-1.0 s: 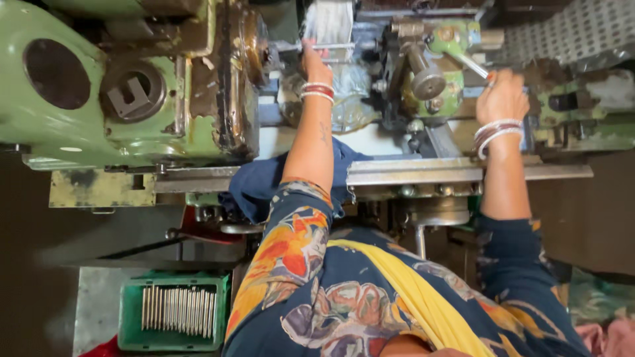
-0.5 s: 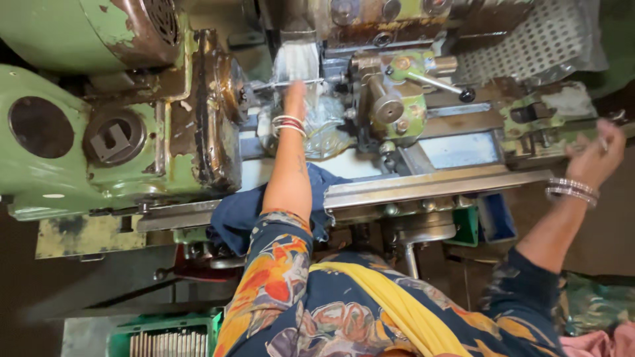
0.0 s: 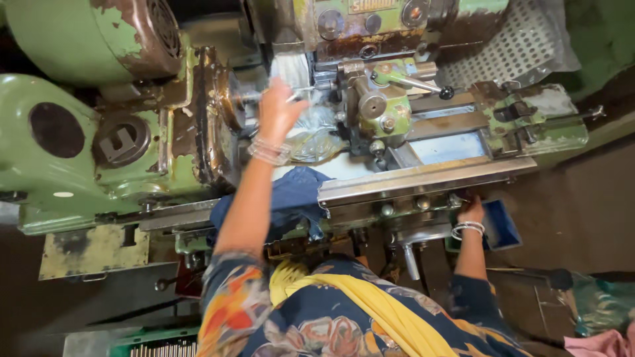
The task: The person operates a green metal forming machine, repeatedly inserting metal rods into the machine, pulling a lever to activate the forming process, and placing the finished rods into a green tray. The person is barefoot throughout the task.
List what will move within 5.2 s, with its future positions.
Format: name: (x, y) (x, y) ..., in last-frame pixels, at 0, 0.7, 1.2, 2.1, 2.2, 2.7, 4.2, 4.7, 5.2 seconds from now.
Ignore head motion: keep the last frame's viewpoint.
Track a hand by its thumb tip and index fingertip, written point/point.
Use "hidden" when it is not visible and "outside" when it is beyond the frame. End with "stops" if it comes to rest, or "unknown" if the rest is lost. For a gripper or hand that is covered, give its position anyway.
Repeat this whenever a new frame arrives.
thin steel rod: hidden (220, 287) (217, 305) (233, 292) (220, 309) outside hidden hidden hidden
small metal clamp collar: hidden (221, 283) (219, 298) (233, 284) (258, 269) (287, 262) (273, 261) (260, 262) (271, 266)
small metal key wrench: hidden (243, 277) (233, 296) (246, 282) (267, 272) (296, 268) (282, 265) (269, 266) (281, 274)
left hand: (307, 105)/(287, 94) (230, 283)/(217, 278) (228, 299)/(215, 294) (232, 293)/(230, 290) (213, 317)/(210, 309) outside outside outside (269, 275)/(267, 256)
right hand: (447, 196)/(451, 196) (255, 269)/(254, 274) (237, 290)/(236, 296) (249, 279)/(249, 278) (270, 272)/(270, 276) (300, 267)/(300, 272) (284, 262)/(284, 268) (271, 262)/(272, 269) (281, 263)/(280, 271)

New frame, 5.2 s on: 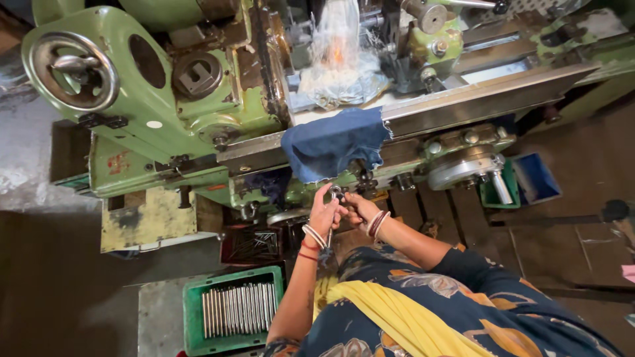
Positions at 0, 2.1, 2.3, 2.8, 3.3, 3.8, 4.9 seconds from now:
thin steel rod: hidden (339, 17) (339, 17) (344, 25) (343, 24) (342, 24) (347, 32)
thin steel rod: (331, 226) (347, 168) hidden hidden hidden hidden hidden
small metal clamp collar: (336, 192) (346, 174) (343, 118) (338, 22) (333, 18) (331, 19) (322, 29)
small metal key wrench: (345, 200) (366, 191) (452, 65) hidden hidden hidden hidden
left hand: (337, 198)/(331, 184) (359, 153)/(337, 166) (319, 8)/(325, 27) (340, 2)/(341, 17) (334, 2)/(337, 8) outside/(338, 9) (323, 7)/(332, 15)
right hand: (345, 190)/(344, 198) (366, 192)/(367, 196) (436, 73)/(435, 74) outside stops

